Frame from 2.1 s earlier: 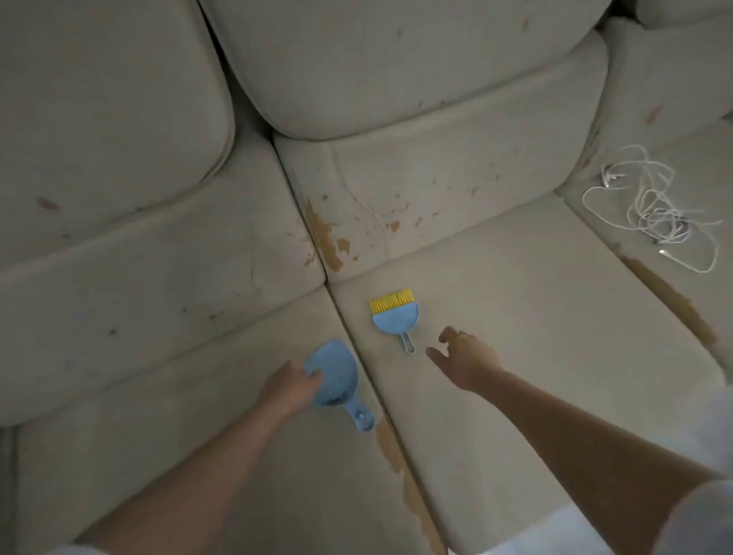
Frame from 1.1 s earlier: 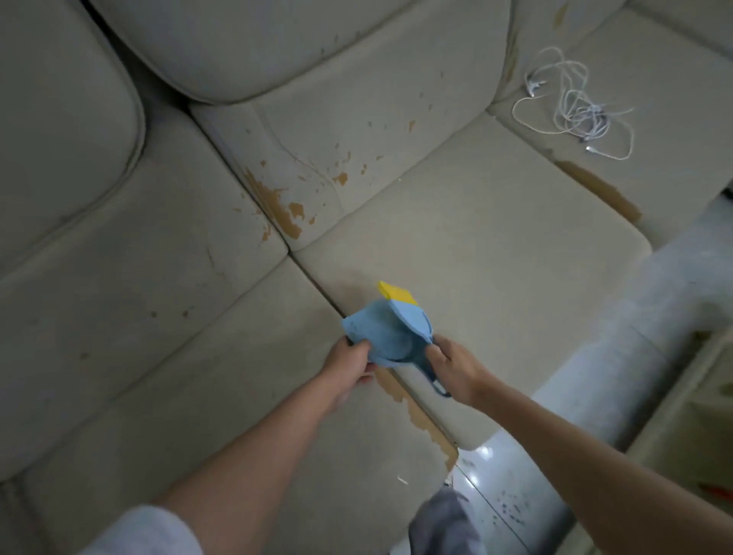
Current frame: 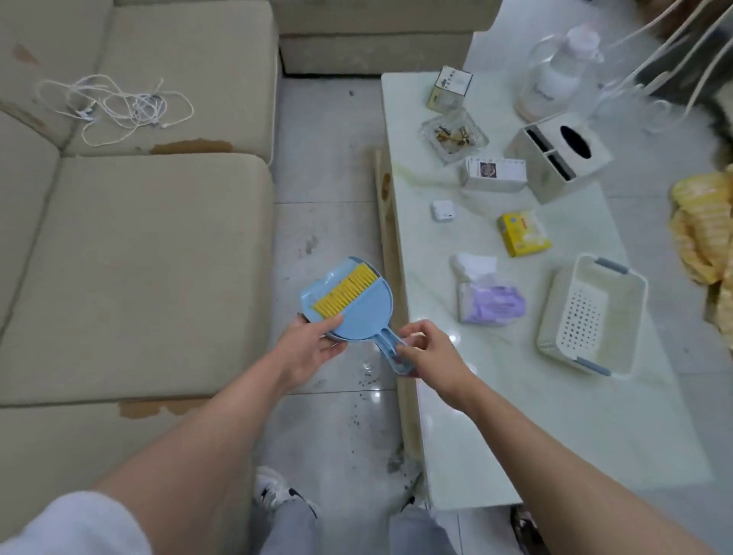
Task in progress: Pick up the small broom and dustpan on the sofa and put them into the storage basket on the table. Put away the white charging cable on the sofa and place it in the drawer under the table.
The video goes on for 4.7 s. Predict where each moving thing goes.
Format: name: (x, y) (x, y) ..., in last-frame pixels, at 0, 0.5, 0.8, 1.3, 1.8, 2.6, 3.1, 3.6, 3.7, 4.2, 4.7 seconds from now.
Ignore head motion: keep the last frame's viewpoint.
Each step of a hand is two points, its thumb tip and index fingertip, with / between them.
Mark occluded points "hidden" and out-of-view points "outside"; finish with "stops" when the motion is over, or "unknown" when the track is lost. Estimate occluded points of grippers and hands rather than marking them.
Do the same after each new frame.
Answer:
small blue dustpan: (347, 307) (480, 294) (475, 299) (536, 306) (603, 339) (637, 426) stops
blue hand brush with yellow bristles: (359, 303) (502, 293) (491, 297) (542, 305) (607, 339) (638, 428) stops
white perforated storage basket: (593, 316) (593, 316) (593, 316) (593, 316) (593, 316) (652, 433) (649, 443) stops
tangled white charging cable: (120, 108) (120, 108) (120, 108) (120, 108) (120, 108) (120, 108) (120, 108) (120, 108) (120, 108) (120, 108) (142, 120)
left hand: (345, 319)/(340, 310) (477, 309)/(470, 298) (478, 309)/(474, 300) (537, 318)/(524, 311) (565, 345)/(560, 322) (593, 375)/(571, 366) (368, 298)/(366, 298) (208, 197)/(206, 201) (205, 170)/(201, 175) (162, 97)/(153, 96) (153, 105)/(118, 71)
right hand: (398, 350)/(401, 338) (530, 348)/(520, 328) (532, 346)/(516, 324) (584, 339)/(577, 335) (657, 360)/(645, 354) (710, 449)/(721, 454) (423, 327)/(431, 315) (310, 198)/(329, 192) (316, 178)/(336, 171) (228, 130)/(243, 112) (205, 157)/(216, 121)

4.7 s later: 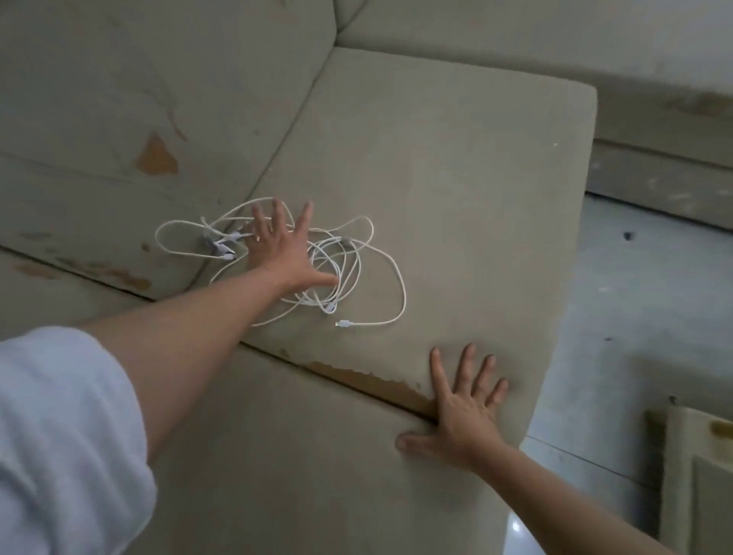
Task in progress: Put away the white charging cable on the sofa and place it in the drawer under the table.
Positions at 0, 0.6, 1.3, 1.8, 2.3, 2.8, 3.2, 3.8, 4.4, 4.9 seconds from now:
tangled white charging cable: (307, 262) (371, 321) outside hidden hidden hidden outside outside outside outside
left hand: (338, 281)/(303, 202) (387, 327)/(384, 318) unknown
right hand: (401, 442)/(442, 347) (443, 433)/(463, 360) unknown

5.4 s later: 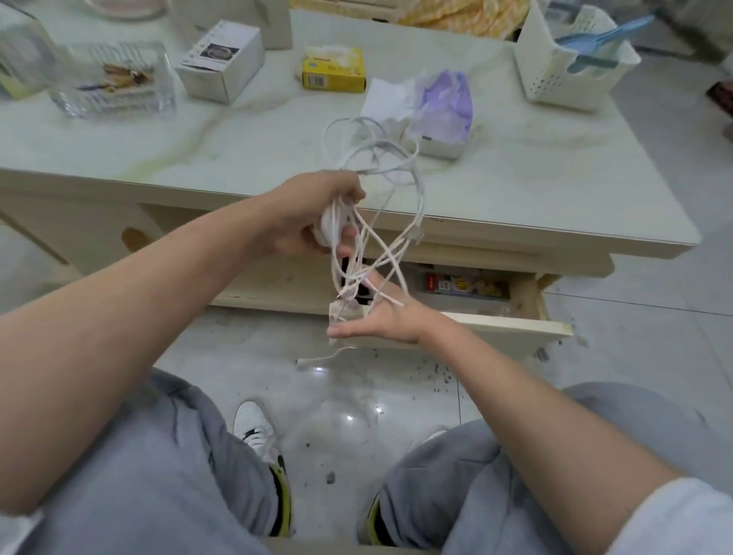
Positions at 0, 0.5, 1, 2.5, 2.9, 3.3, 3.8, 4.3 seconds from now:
tangled white charging cable: (372, 217) (354, 223) (399, 276) (421, 319) (425, 322) (439, 327) (445, 312) hidden
small white charger block: (330, 225) (284, 198) (354, 266) hidden hidden hidden hidden hidden
cream drawer with gold handle: (452, 320) (452, 320) (452, 320) (452, 320) (452, 320) (452, 320) (455, 344) (443, 293)
left hand: (361, 200)/(361, 212) (324, 189)/(320, 192) (383, 261)/(375, 261) (418, 343)/(401, 322) (382, 331)/(384, 321) (417, 352)/(403, 337) (389, 362)/(390, 336) (369, 295)/(368, 242)
right hand: (332, 330)/(345, 265) (448, 245)/(420, 280) (477, 281)/(456, 292) (424, 316)/(428, 328) (448, 321)/(435, 324) (440, 303)/(435, 306) (445, 375)/(444, 357) (437, 300)/(458, 249)

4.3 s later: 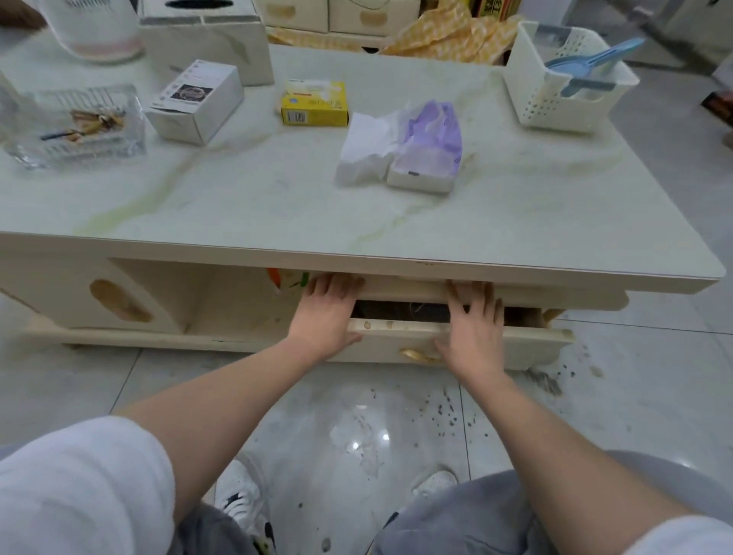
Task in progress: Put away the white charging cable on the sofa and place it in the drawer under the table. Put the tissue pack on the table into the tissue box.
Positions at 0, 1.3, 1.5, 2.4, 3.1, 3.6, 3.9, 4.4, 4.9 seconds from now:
cream drawer with gold handle: (435, 340) (431, 323) (431, 323) hidden hidden hidden hidden hidden hidden
purple tissue pack: (421, 145) (418, 146) (399, 134) (377, 50) (290, 13) (193, 11) (164, 5) outside (355, 16)
white tissue box with compartments: (206, 37) (206, 37) (206, 37) (206, 37) (206, 37) (206, 37) (216, 37) (364, 19) (422, 23)
left hand: (358, 338)/(356, 281) (281, 178)/(280, 169) (329, 126)/(323, 144) outside/(324, 3) outside outside outside outside outside/(339, 12)
right hand: (432, 340)/(451, 285) (402, 159)/(425, 140) (375, 140)/(393, 120) outside outside outside (259, 36)/(257, 45) (421, 12)/(408, 13) outside

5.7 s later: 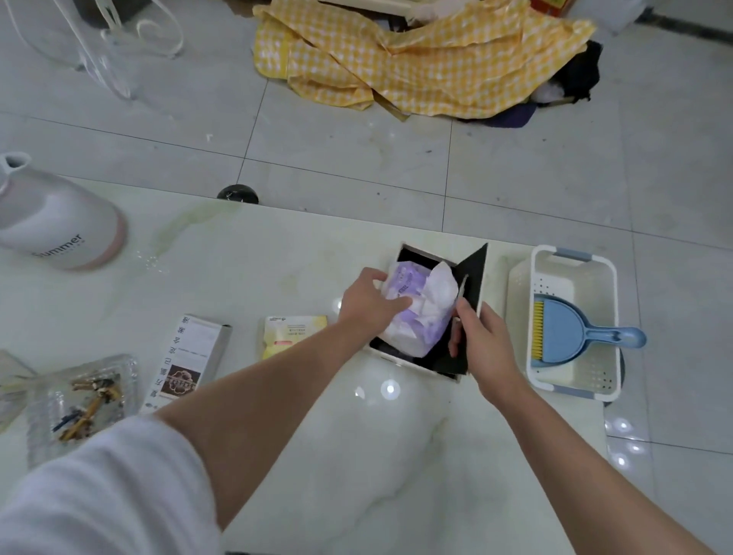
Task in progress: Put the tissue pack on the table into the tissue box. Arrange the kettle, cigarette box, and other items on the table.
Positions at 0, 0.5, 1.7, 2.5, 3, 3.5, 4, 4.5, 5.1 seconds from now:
purple tissue pack: (417, 307) (443, 303) stops
white tissue box with compartments: (435, 315) (454, 314) stops
long white carton with brown emblem: (186, 366) (186, 366) (186, 366) (204, 281) (234, 280) (197, 274) stops
small yellow box: (292, 335) (292, 335) (292, 335) (281, 264) (292, 263) (257, 248) stops
white and pink kettle: (52, 217) (52, 217) (52, 217) (52, 217) (53, 212) (47, 238) (95, 233) (320, 262) (371, 277)
left hand: (409, 300)/(386, 279) (426, 321)/(420, 305) (254, 327)/(240, 281) (177, 264)/(155, 232) outside outside (27, 259)/outside (291, 275)/(288, 322) (373, 288)/(371, 323)
right hand: (461, 301)/(459, 327) (482, 297)/(477, 309) (382, 313)/(394, 277) (260, 286)/(275, 246) (204, 296)/(264, 255) (176, 280)/(223, 238) (175, 247)/(194, 246) (359, 273)/(343, 276) (431, 365)/(430, 297)

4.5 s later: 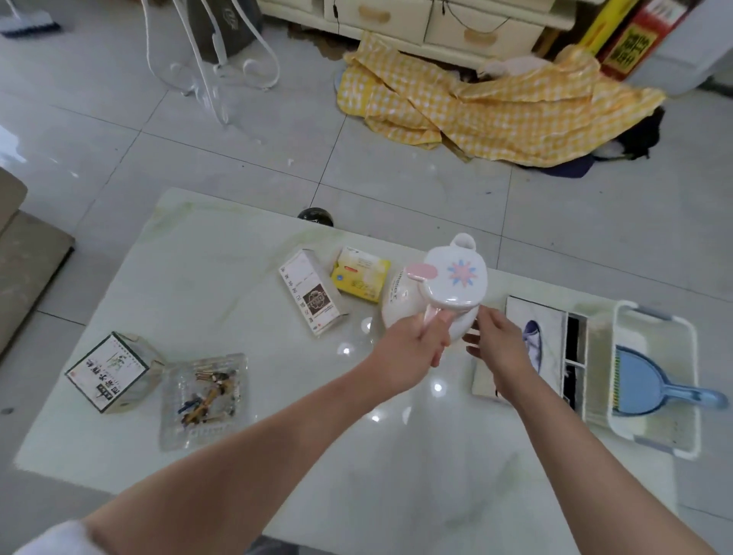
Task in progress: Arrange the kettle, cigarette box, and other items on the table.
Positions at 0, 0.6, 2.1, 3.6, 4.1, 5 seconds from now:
white and pink kettle: (435, 295) (463, 311) (464, 305) stops
white box with dark green edges: (114, 372) (114, 372) (185, 314) (352, 340) stops
square glass ashtray: (205, 400) (205, 400) (205, 400) (194, 329) (172, 235) (172, 234)
left hand: (448, 310)/(441, 349) (486, 324)/(482, 356) (188, 325)/(167, 285) (171, 304)/(179, 298) (140, 238)/(153, 218) (271, 312)/(276, 287)
right hand: (477, 311)/(461, 311) (517, 400)/(523, 337) (146, 354)/(204, 308) (228, 344)/(235, 335) (204, 256)/(217, 253) (302, 343)/(307, 325)

